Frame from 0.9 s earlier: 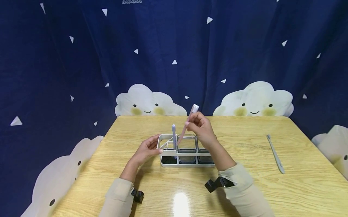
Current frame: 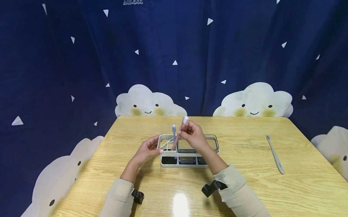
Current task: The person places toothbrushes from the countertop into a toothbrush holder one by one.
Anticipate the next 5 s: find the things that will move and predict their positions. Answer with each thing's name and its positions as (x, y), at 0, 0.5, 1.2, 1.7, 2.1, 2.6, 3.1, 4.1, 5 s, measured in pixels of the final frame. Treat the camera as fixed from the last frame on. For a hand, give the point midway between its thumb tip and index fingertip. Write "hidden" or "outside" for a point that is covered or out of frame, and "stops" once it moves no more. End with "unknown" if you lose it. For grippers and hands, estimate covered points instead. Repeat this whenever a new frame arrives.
pink toothbrush: (179, 133) (177, 138) (176, 143) (175, 145) (175, 147) stops
right hand: (181, 131) (178, 137) (177, 142) (178, 142) (183, 139) (190, 140) (198, 141) (217, 137) (236, 137)

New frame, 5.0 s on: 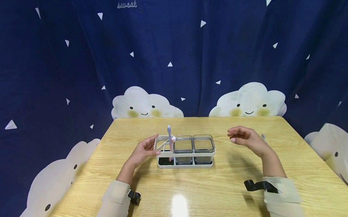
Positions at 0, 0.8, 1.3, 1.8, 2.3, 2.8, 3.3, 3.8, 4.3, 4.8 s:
right hand: (231, 136) (244, 137) (250, 138) (256, 139) (262, 139) (267, 140) (271, 141) (270, 142) (267, 145) (268, 146)

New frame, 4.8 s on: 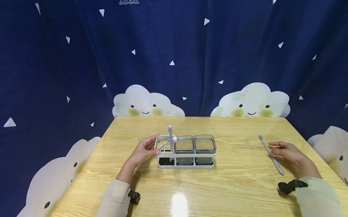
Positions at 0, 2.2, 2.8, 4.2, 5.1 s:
gray toothbrush: (271, 154) hidden (268, 149) (260, 142) (253, 138)

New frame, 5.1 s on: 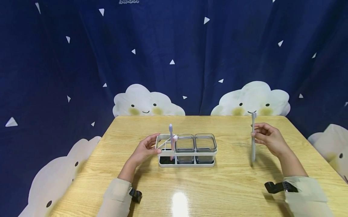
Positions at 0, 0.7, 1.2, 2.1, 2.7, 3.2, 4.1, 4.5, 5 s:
gray toothbrush: (253, 136) (247, 132) (241, 127) (230, 120) (219, 119) (211, 117) (199, 119) (193, 120) (185, 121)
right hand: (253, 130) (248, 127) (243, 124) (232, 117) (220, 116) (213, 115) (202, 116) (195, 117) (188, 118)

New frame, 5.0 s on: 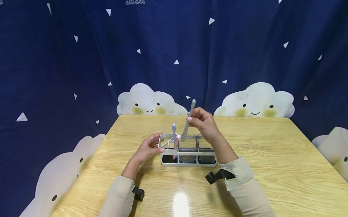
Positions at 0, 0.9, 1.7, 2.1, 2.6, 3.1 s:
gray toothbrush: (188, 121) (180, 127) (176, 133) (176, 135) (175, 137) (175, 138)
right hand: (191, 118) (181, 125) (177, 132) (177, 135) (177, 138) (177, 139)

